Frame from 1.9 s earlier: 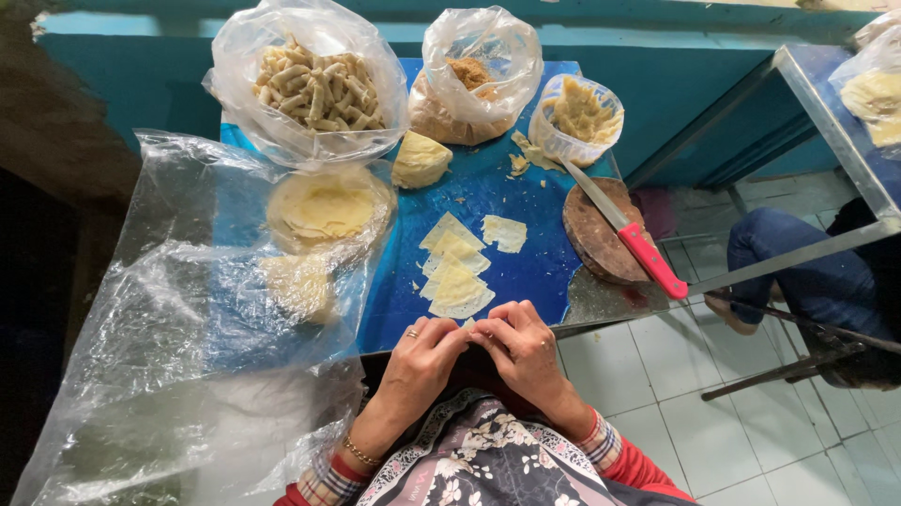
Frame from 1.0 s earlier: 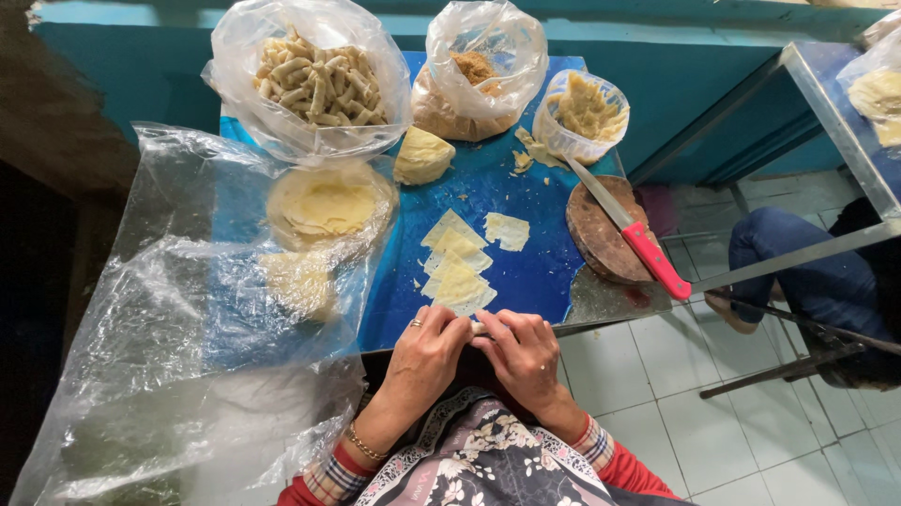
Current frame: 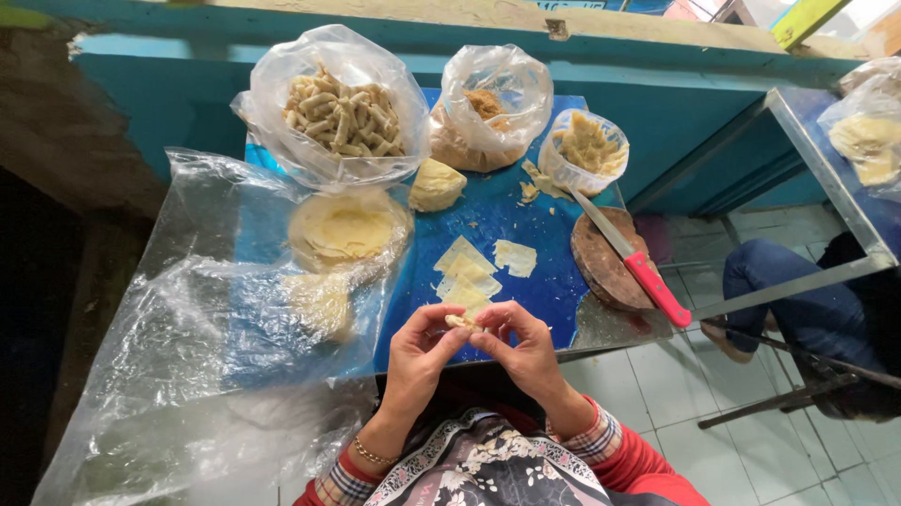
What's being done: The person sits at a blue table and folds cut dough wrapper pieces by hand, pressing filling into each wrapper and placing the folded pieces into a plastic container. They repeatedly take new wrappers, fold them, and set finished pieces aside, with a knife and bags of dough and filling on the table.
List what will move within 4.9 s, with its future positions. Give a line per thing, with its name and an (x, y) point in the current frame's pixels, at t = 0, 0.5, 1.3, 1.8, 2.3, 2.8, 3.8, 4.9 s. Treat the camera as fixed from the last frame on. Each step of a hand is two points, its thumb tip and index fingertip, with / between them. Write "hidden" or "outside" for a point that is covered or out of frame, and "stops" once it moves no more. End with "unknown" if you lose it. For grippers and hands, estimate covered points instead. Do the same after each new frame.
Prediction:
small rolled dough wrapper: (462, 322) (431, 297) (449, 285) (449, 292) (452, 294) (459, 301) (458, 312) (489, 345)
left hand: (462, 332)/(461, 312) (431, 303)/(425, 278) (442, 288)/(439, 264) (443, 294)/(440, 272) (446, 297)/(445, 276) (450, 303)/(451, 287) (455, 317)/(455, 305) (478, 353)/(472, 339)
right hand: (473, 336)/(478, 321) (528, 110)/(517, 107) (592, 197)/(598, 180) (578, 183)/(598, 157) (501, 305)/(465, 284) (508, 299)/(473, 285) (471, 324)/(464, 313) (495, 348)/(494, 361)

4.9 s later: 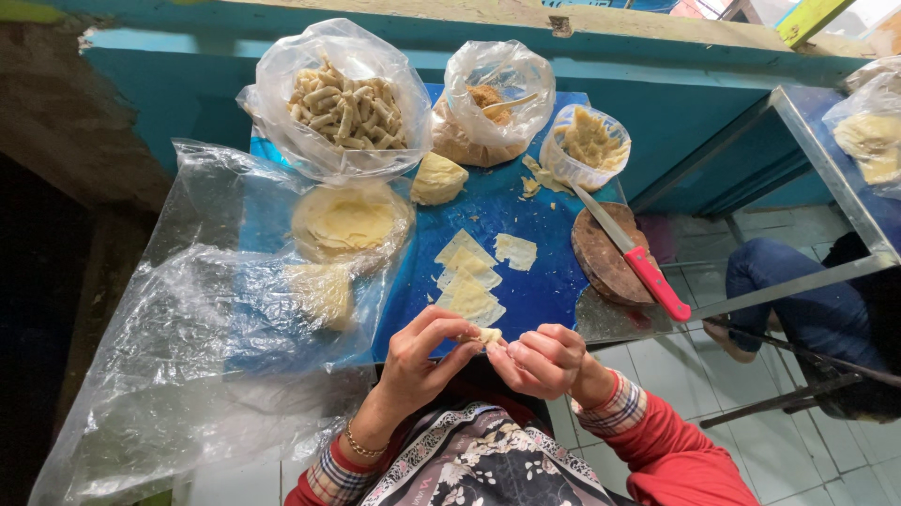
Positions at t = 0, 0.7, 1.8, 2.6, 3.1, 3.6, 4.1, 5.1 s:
left hand: (477, 344)/(471, 330) (464, 343)/(459, 318) (450, 335)/(452, 321) (456, 337)/(458, 323) (455, 322)/(455, 302) (457, 321)/(456, 306) (459, 317)/(456, 307) (448, 319)/(448, 307)
right hand: (494, 340)/(492, 352) (479, 348)/(499, 325) (600, 176)/(603, 148) (574, 184)/(590, 161) (487, 292)/(453, 270) (503, 241)/(459, 224) (549, 192)/(585, 158) (536, 100)/(535, 108)

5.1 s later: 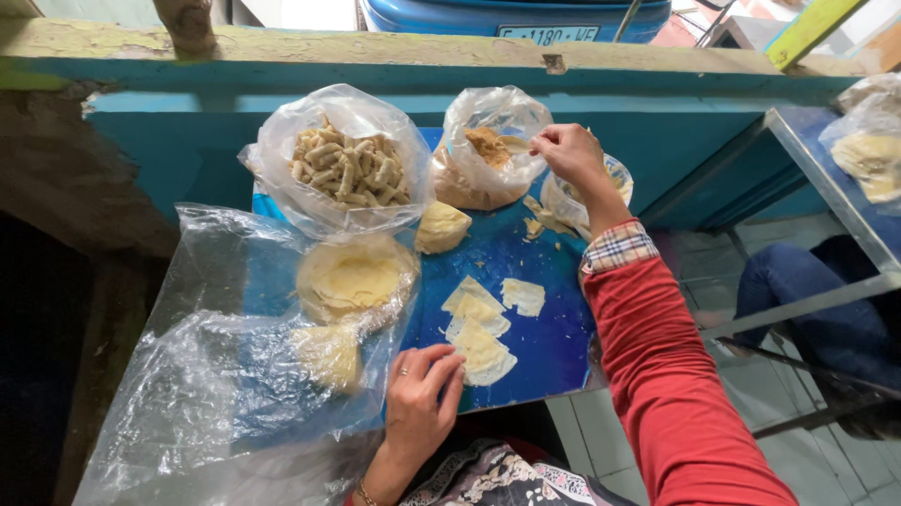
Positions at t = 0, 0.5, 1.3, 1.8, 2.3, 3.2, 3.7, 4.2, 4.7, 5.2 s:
small spoon: (518, 143) (503, 335) (518, 294) (493, 152) (503, 148) stops
left hand: (459, 371)/(458, 358) (462, 372)/(468, 346) (457, 384)/(449, 375) (461, 376)/(453, 374) (463, 372)/(454, 371) (462, 373)/(457, 361) (451, 368)/(452, 360) (469, 363)/(462, 361) (453, 358)/(453, 352) (453, 355)/(449, 350)
right hand: (534, 138)/(534, 145) (511, 329)/(517, 326) (538, 290)/(533, 282) (509, 157)/(502, 140) (503, 364)/(511, 358) (479, 383)/(476, 364) (473, 365)/(478, 356) (485, 375)/(481, 361) (483, 350)/(480, 345) (499, 383)/(498, 377)

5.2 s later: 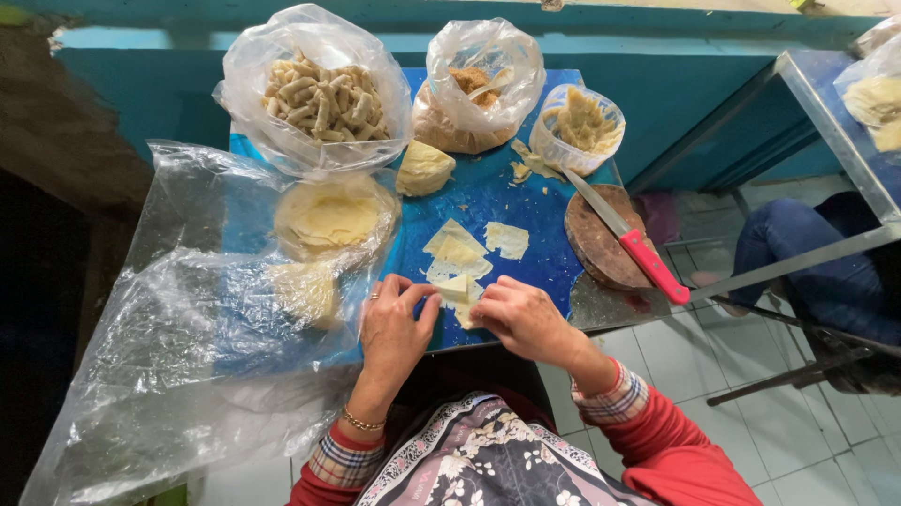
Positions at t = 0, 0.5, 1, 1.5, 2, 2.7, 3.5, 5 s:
fan-shaped dough wrapper: (466, 312) (468, 318) (467, 317) (474, 321) (466, 314) (376, 91) (396, 112) (446, 290)
left hand: (436, 298)/(432, 294) (468, 340)/(463, 333) (463, 328)/(458, 327) (467, 328)/(461, 329) (456, 313)/(458, 299) (441, 316)/(436, 311) (449, 323)/(444, 319) (433, 295)/(436, 274)
right hand: (481, 325)/(480, 319) (473, 326)/(478, 315) (475, 327)/(477, 322) (480, 336)/(484, 326) (479, 334)/(477, 311) (387, 88)/(381, 74) (394, 117)/(385, 110) (454, 286)/(447, 266)

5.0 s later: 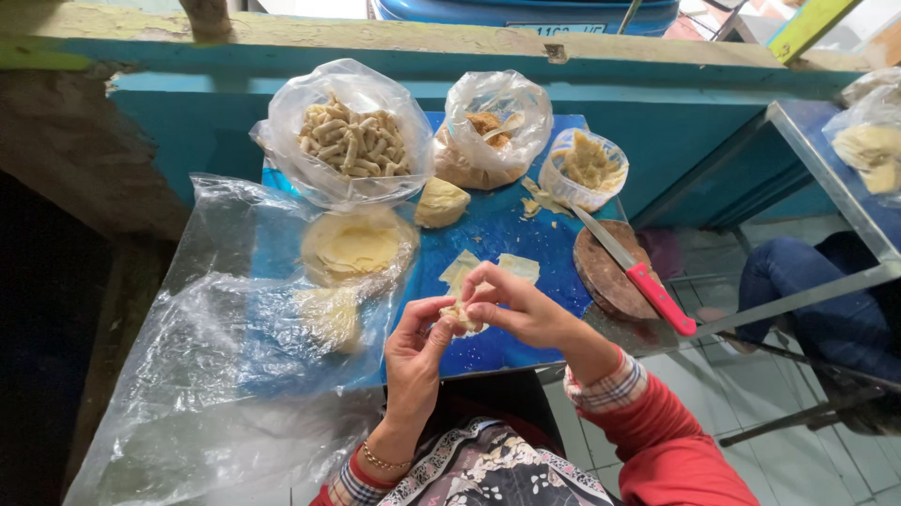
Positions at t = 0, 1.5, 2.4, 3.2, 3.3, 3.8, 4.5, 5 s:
fan-shaped dough wrapper: (462, 318) (524, 318) (521, 333) (523, 328) (521, 325) (523, 325) (531, 331) (532, 330)
squarish dough wrapper piece: (518, 268) (515, 271) (523, 298) (522, 306) (522, 305) (522, 304) (529, 311) (529, 312)
left hand: (449, 322)/(452, 302) (496, 325)/(502, 314) (510, 340)/(509, 334) (518, 331)/(517, 327) (516, 329)/(516, 316) (518, 327)/(515, 328) (514, 337)/(516, 336) (514, 336)/(520, 335)
right hand: (470, 313)/(463, 295) (533, 289)/(536, 278) (528, 316)/(534, 313) (530, 338)/(530, 324) (531, 332)/(528, 321) (531, 335)/(532, 320) (585, 206)/(595, 182) (572, 210)/(584, 198)

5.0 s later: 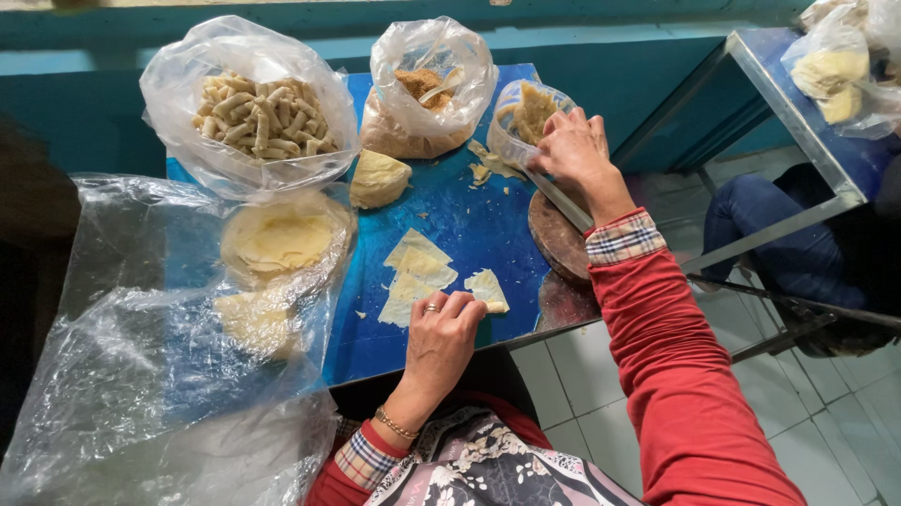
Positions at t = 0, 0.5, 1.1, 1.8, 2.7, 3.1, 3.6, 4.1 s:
fan-shaped dough wrapper: (493, 306) (494, 306) (495, 305) (495, 304) (488, 300) (483, 293) (482, 285) (484, 280)
left hand: (475, 314)/(480, 312) (475, 313)/(480, 312) (478, 311)/(482, 312) (477, 312)/(481, 313) (487, 312)/(481, 300) (475, 294)/(478, 294) (470, 296)/(477, 293) (476, 291)/(477, 276)
right hand: (530, 170)/(542, 156) (543, 159)/(546, 151) (539, 161)/(543, 154) (518, 288)/(480, 275) (497, 298)/(497, 293) (487, 302)/(491, 298) (489, 301)/(488, 289) (490, 290)/(492, 280)

